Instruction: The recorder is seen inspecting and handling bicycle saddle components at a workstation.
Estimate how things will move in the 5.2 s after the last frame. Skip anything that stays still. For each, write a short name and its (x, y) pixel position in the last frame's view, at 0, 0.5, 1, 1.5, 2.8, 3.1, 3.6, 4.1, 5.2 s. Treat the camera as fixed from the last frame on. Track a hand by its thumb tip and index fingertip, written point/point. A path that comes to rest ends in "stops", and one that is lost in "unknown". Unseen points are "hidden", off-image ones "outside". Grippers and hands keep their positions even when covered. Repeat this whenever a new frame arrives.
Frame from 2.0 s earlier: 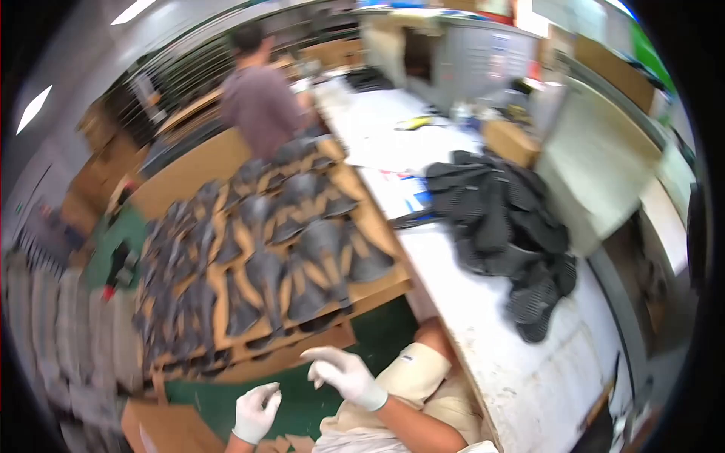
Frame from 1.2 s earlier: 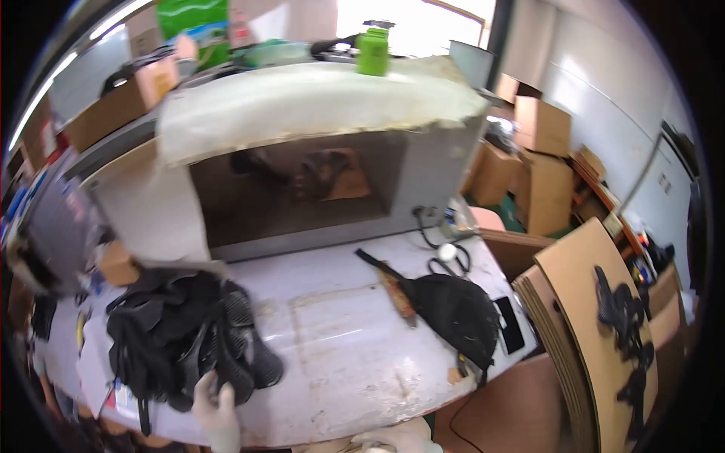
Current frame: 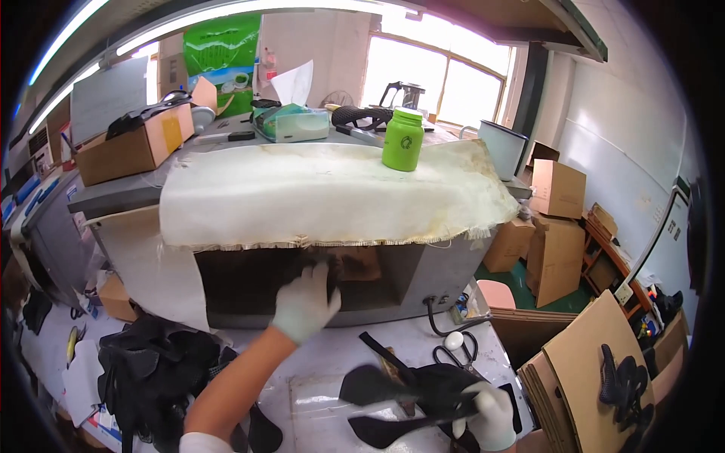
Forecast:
black honeycomb saddle pad: (402, 409) (355, 256) hidden hidden (338, 245) stops
black honeycomb saddle pad: (326, 267) (324, 423) (324, 423) (324, 423) (324, 423) (324, 423) (324, 426) outside outside
black saddle shell with rails: hidden hidden (278, 263) (271, 264) (393, 409) (391, 434) outside outside outside
black saddle shell with rails: hidden hidden hidden hidden (249, 370) (263, 267) stops
left hand: (336, 291)/(322, 268) outside outside outside (222, 392)/(237, 387) (242, 315)/(258, 314) (295, 436)/(306, 428) outside outside/(323, 452)
right hand: (483, 395)/(459, 397) (386, 266)/(377, 265) (291, 267)/(290, 262) (288, 278)/(310, 268) (418, 444)/(434, 420) outside/(440, 437) outside/(436, 448) outside/(374, 450) outside/(353, 450)

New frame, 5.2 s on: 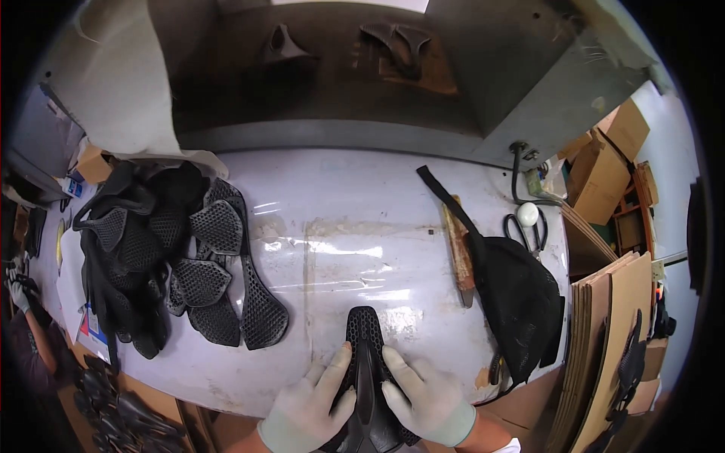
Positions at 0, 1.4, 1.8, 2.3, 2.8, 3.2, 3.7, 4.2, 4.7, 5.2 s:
black honeycomb saddle pad: (365, 379) (363, 397) (367, 401) (368, 401) (368, 400) (367, 396) (361, 400) (361, 399) (359, 396) (359, 393)
black saddle shell with rails: (365, 402) (366, 421) (364, 412) (364, 412) (367, 412) (365, 410) (364, 407) (365, 404) (362, 402) (360, 398)
left hand: (353, 397)/(346, 351) (358, 386)/(359, 336) (352, 375)/(364, 328) (352, 370)/(365, 326) (355, 370)/(366, 329) (355, 374)/(367, 331) outside/(347, 425) outside/(350, 433) outside/(347, 430) (333, 445)/(349, 439)
right hand: (386, 389)/(388, 351) (375, 394)/(383, 354) outside/(388, 431) outside/(386, 441) outside/(379, 440) (395, 444)/(378, 433) stops

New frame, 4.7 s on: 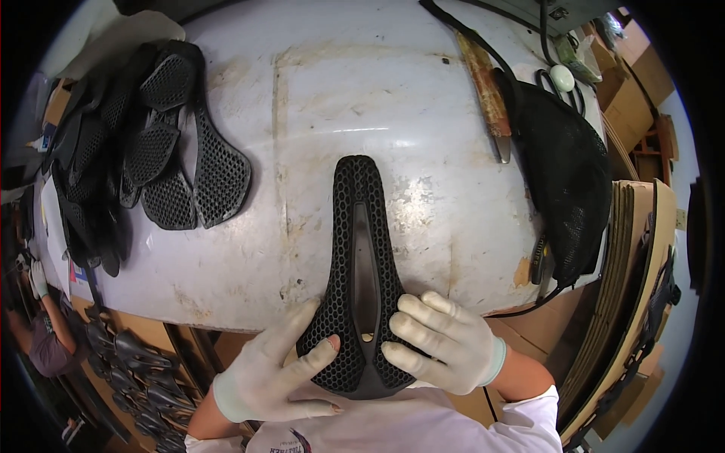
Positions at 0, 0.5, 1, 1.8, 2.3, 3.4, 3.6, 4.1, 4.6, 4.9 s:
black honeycomb saddle pad: (360, 291) (361, 288) (359, 291) (347, 363) (355, 401) (291, 403) (286, 397) (311, 380) (302, 384) (308, 400)
black saddle shell with rails: (365, 300) (364, 295) (364, 297) (349, 377) (335, 372) (299, 379) (300, 372) (326, 359) (296, 355) (304, 359)
left hand: (337, 403)/(343, 344) (329, 365)/(349, 356) (320, 302)/(314, 243) (345, 376)/(332, 326) (340, 397)/(339, 374) (172, 440)/(183, 357) (166, 423)/(212, 365) (198, 392)/(248, 348) (198, 402)/(250, 365) (229, 445)/(260, 387)
right hand: (411, 361)/(392, 343) (410, 363)/(389, 346) (407, 364)/(388, 346) (355, 386)/(345, 327) (342, 431)/(362, 382) (411, 398)/(410, 370) (423, 380)/(417, 365) (435, 388)/(435, 360) (383, 391)/(391, 349) (370, 386)/(387, 346)

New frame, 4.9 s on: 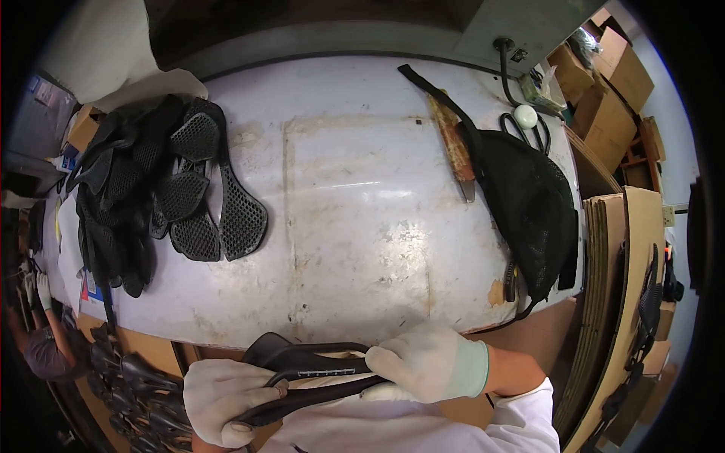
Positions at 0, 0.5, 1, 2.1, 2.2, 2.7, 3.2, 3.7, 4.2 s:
black honeycomb saddle pad: (312, 400) (313, 393) (318, 379) (316, 367) (317, 368) (317, 370) (313, 367) (311, 358) (331, 352)
black saddle shell with rails: (308, 365) (311, 357) (320, 338) (318, 328) (318, 329) (318, 330) (318, 327) (319, 321) (330, 320)
left hand: (245, 424)/(271, 390) (283, 418)/(286, 386) (308, 404)/(305, 362) (299, 382)/(291, 352) (297, 383)/(293, 357) (300, 383)/(292, 361) (313, 397)/(279, 358) (321, 368)/(285, 348) (321, 364)/(270, 347)
right hand: (365, 393)/(378, 359) (346, 390)/(373, 351) (349, 376)/(396, 338) (348, 373)/(402, 346) (349, 371)/(403, 351) (350, 379)/(401, 347) (337, 377)/(396, 344) (339, 365)/(393, 336) (380, 352)/(403, 325)

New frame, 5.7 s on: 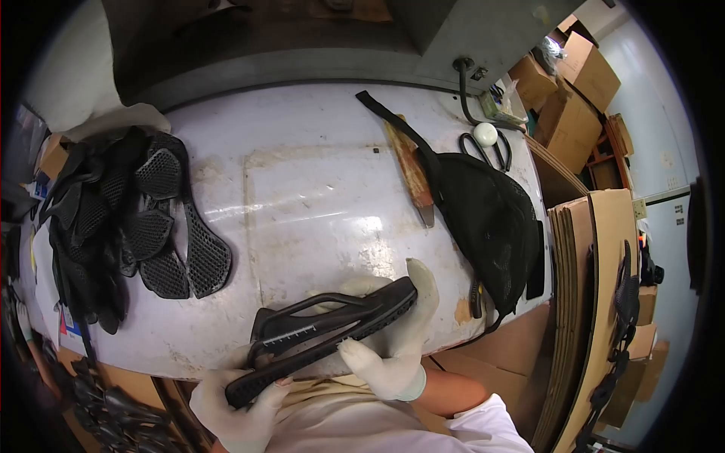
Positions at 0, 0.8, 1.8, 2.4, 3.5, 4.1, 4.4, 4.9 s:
black honeycomb saddle pad: (323, 351) (322, 361) (317, 380) (309, 386) (251, 331) (294, 344) (318, 387) (322, 411)
black saddle shell with rails: (317, 327) (313, 337) (307, 350) (301, 356) (274, 360) (303, 362) (322, 402) (329, 382)
left hand: (281, 376)/(240, 377) (284, 384)/(237, 377) (290, 392)/(239, 381) (273, 397)/(229, 374) (312, 406)/(226, 318) (292, 401)/(292, 354) (298, 426)/(314, 394) (312, 430)/(311, 399)
right hand: (337, 351)/(411, 260) (347, 358)/(404, 291) (359, 385)/(360, 334) (374, 405)/(361, 355) (313, 372)/(292, 347) (357, 350)/(394, 270) (353, 396)/(344, 371) (355, 420)/(349, 392)

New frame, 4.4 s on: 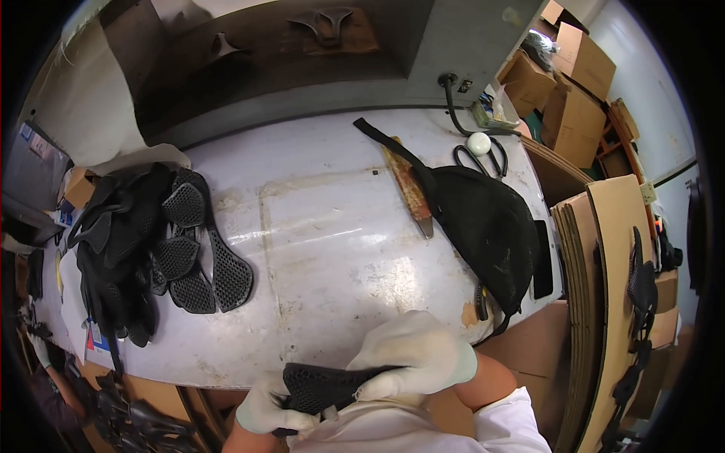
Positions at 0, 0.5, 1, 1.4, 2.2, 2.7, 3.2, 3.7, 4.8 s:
black honeycomb saddle pad: (328, 387) (334, 411) (333, 396) (358, 376) (360, 379) (363, 379) (364, 378) (363, 369) (341, 403)
black saddle shell with rails: (333, 401) (340, 384) (330, 367) (329, 351) (329, 351) (330, 349) (329, 350) (328, 346) (335, 375)
left hand: (312, 426)/(327, 396) (326, 431)/(326, 402) (332, 415)/(323, 386) (347, 406)/(339, 367) (348, 401)/(341, 377) (351, 404)/(340, 374) (348, 400)/(335, 372) (349, 397)/(331, 371) (331, 390)/(319, 371)
right hand: (358, 392)/(350, 370) (362, 417)/(357, 391) (359, 393)/(344, 375) (345, 389)/(356, 349) (357, 383)/(361, 366) (355, 398)/(354, 364) (359, 396)/(353, 366) (344, 390)/(346, 349) (343, 365)/(353, 364)

